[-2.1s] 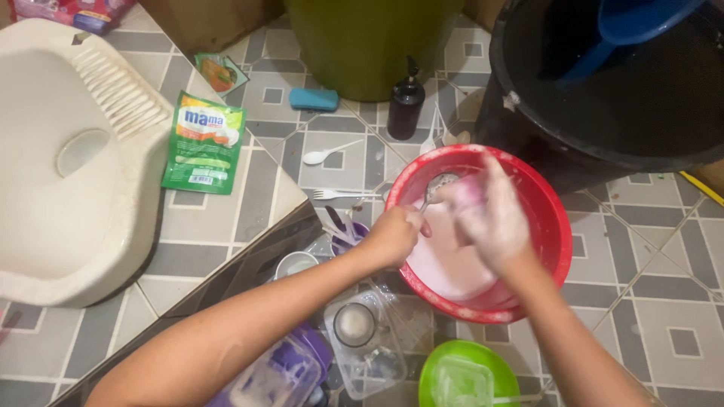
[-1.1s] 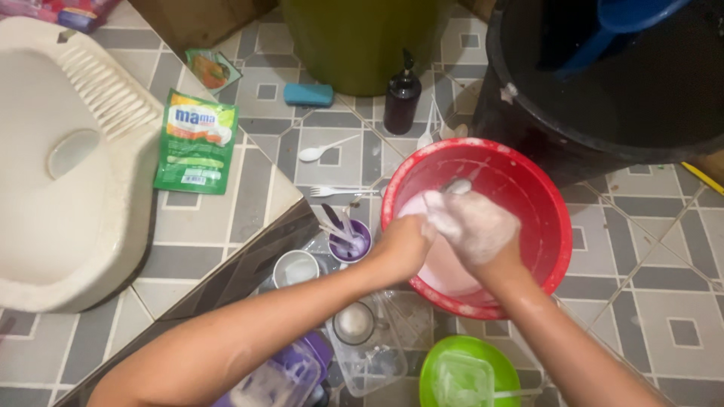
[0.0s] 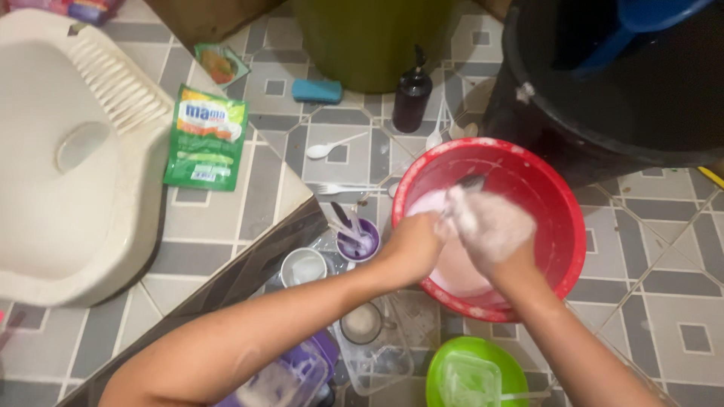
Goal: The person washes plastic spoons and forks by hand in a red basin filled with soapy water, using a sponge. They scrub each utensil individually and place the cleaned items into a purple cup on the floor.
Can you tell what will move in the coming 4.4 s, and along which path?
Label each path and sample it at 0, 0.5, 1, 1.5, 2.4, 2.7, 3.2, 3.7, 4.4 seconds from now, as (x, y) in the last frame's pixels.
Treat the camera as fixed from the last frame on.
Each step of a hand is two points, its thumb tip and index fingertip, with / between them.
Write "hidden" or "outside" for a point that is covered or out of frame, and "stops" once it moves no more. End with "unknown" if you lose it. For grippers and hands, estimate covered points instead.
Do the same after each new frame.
metal spoon with dark red handle: (459, 190) (461, 192) (450, 194) (457, 210) (424, 177) (468, 177) (476, 185) (476, 165) (439, 183)
pink and yellow sponge: (462, 210) (459, 204) (489, 193) (498, 183) (488, 201) (485, 207) (482, 205) (480, 207) (488, 217)
left hand: (442, 223)/(438, 229) (443, 224)/(437, 232) (440, 223)/(443, 234) (445, 222)/(449, 236) (421, 199)/(437, 207) (448, 211)/(458, 216) (462, 191)/(485, 166) (449, 157)/(466, 149) (453, 175)/(466, 184)
right hand: (467, 190)/(467, 198) (465, 189)/(477, 193) (486, 184)/(477, 181) (479, 166)/(475, 174) (435, 249)/(439, 246) (490, 180)/(475, 176) (462, 202)/(463, 181) (470, 204)/(468, 211) (483, 200)/(478, 197)

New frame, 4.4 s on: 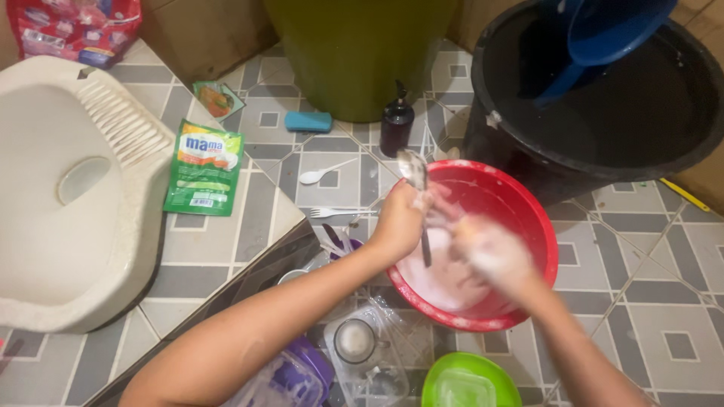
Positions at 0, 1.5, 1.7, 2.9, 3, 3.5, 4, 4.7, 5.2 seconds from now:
metal spoon with dark red handle: (421, 203) hidden hidden hidden hidden (322, 261) stops
pink and yellow sponge: (466, 233) hidden hidden hidden hidden (444, 236) (450, 231) stops
cream plastic spoon: hidden hidden (405, 215) (411, 206) (412, 205) (405, 143) (430, 186) (433, 184) (437, 184)
red plastic basin: (471, 245) (486, 257) (516, 271) (490, 285) (494, 285) (474, 253) stops
left hand: (434, 195)/(446, 204) (354, 258)/(350, 255) (357, 259)/(354, 259) (412, 202)/(410, 201) (406, 185)/(403, 184) (403, 138)/(408, 139) (436, 192)/(437, 193) (442, 195)/(441, 192) (442, 195)/(441, 191)
right hand: (460, 217)/(456, 215) (449, 276)/(459, 278) (468, 289)/(476, 290) (456, 289)/(454, 287) (456, 288)/(452, 286) (460, 252)/(442, 245) (458, 239)/(457, 221) (463, 233)/(448, 222) (456, 242)/(440, 232)

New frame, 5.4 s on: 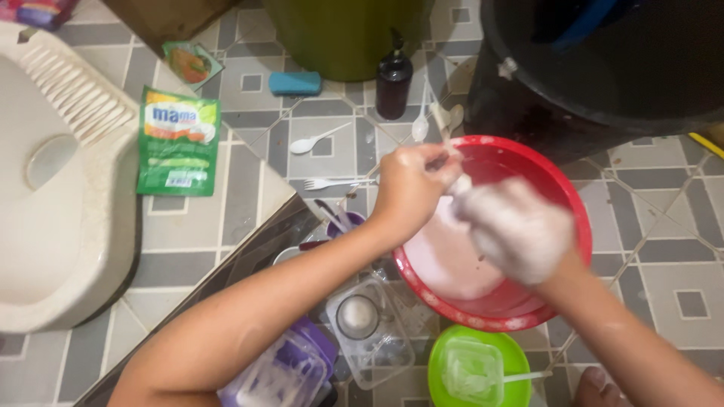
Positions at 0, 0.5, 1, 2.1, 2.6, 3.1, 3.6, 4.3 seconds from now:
pink and yellow sponge: (466, 206) (490, 207) hidden (485, 205) (492, 199) (493, 197) (518, 181) (472, 206)
cream plastic spoon: (455, 167) (450, 160) (425, 170) (450, 221) (448, 227) (436, 244) (459, 209) (462, 198)
left hand: (456, 163)/(455, 155) (452, 154)/(452, 155) (427, 161)/(428, 166) (458, 219)/(460, 219) (456, 221)/(459, 219) (453, 218)/(458, 219) (463, 203)/(461, 201) (451, 194)/(456, 162)
right hand: (477, 214)/(458, 207) (479, 221)/(473, 206) (426, 254)/(418, 252) (494, 206)/(480, 196) (486, 209)/(475, 203) (490, 208)/(478, 201) (526, 156)/(517, 154) (468, 201)/(464, 207)

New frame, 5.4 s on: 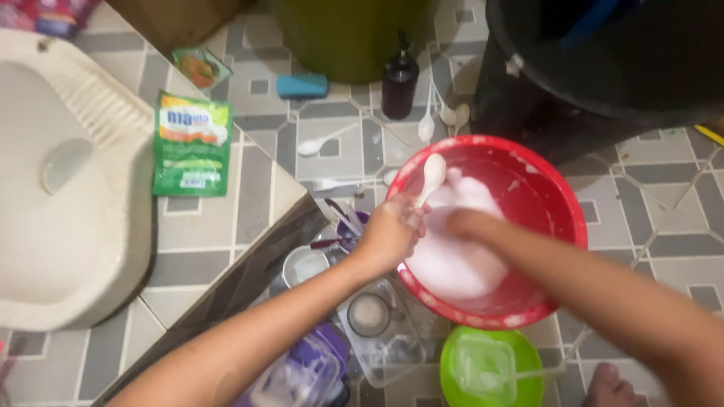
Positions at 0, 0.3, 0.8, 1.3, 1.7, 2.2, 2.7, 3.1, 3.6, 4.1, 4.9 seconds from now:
pink and yellow sponge: (477, 197) (476, 195) (471, 193) (495, 182) (473, 172) (466, 193) (483, 188) (476, 192) (484, 179) (481, 181) (457, 246)
cream plastic spoon: (428, 187) (439, 187) (445, 187) (456, 189) (455, 200) (444, 202) (452, 195) (458, 191) (459, 209) (459, 206) (438, 187)
left hand: (421, 212)/(428, 212) (422, 213)/(433, 211) (426, 222)/(440, 219) (434, 216)/(441, 227) (435, 221)/(441, 230) (432, 219)/(441, 225) (431, 219)/(436, 227) (429, 219)/(436, 226) (438, 226)/(441, 232) (431, 226)/(437, 233) (420, 214)/(423, 206)
right hand: (432, 221)/(428, 232) (483, 194)/(469, 189) (464, 203)/(462, 190) (496, 177)/(495, 171) (468, 186)/(462, 174) (476, 200)/(457, 197) (481, 203)/(465, 207) (474, 205)/(460, 206) (483, 183)/(471, 184) (476, 190)/(464, 180) (461, 229)/(450, 243)

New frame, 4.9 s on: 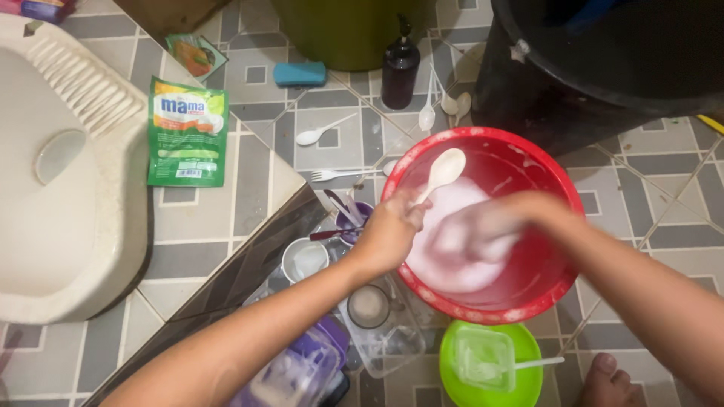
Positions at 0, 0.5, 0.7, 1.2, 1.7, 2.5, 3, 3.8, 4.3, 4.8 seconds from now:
pink and yellow sponge: (458, 237) (478, 184) (476, 168) (474, 170) (458, 195) (462, 202) (450, 215) (445, 205) (489, 180) (499, 202)
cream plastic spoon: (439, 177) (450, 175) (448, 181) (451, 192) (449, 188) (443, 210) (457, 183) (436, 216) (455, 197) (449, 199)
left hand: (421, 205)/(424, 197) (428, 202)/(432, 208) (430, 204)/(431, 209) (434, 212)/(435, 218) (430, 213)/(433, 219) (435, 220)/(437, 217) (428, 213)/(437, 207) (435, 223)/(433, 223) (420, 238)/(423, 229) (440, 220)/(440, 219)
right hand: (462, 220)/(451, 234) (458, 191)/(455, 181) (463, 183)/(459, 175) (458, 173)/(461, 167) (462, 185)/(467, 182) (448, 196)/(447, 198) (451, 208)/(451, 195) (445, 189)/(452, 184) (488, 172)/(484, 164) (493, 193)/(495, 171)

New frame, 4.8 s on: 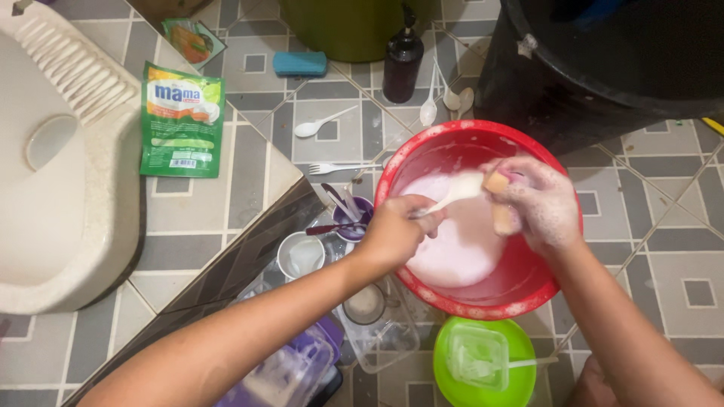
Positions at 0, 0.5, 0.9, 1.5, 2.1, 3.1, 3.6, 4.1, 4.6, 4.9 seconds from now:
pink and yellow sponge: (502, 198) (464, 193) (454, 203) (488, 188) (461, 188) (494, 172) (464, 157) hidden hidden hidden
cream plastic spoon: (451, 193) (445, 179) (453, 180) (455, 180) (443, 207) (476, 211) (449, 209) (347, 199) hidden hidden
red plastic basin: (478, 218) (478, 218) (478, 218) (478, 218) (478, 218) (478, 218) (478, 218) (495, 214) (573, 232) (563, 231)
left hand: (441, 215)/(441, 214) (422, 207)/(430, 211) (428, 208)/(433, 214) (431, 209)/(436, 212) (435, 217)/(437, 220) (452, 238)/(454, 233) (436, 227)/(434, 233) (324, 200)/(316, 197) (369, 188)/(367, 184) (421, 142)/(423, 141)
right hand: (497, 188)/(500, 165) (458, 198)/(451, 188) (451, 195)/(451, 190) (472, 191)/(468, 185) (450, 191)/(450, 183) (510, 120)/(491, 146) (445, 143)/(442, 157) (428, 250)/(443, 246) (497, 274)/(506, 275) (495, 271)/(501, 273)

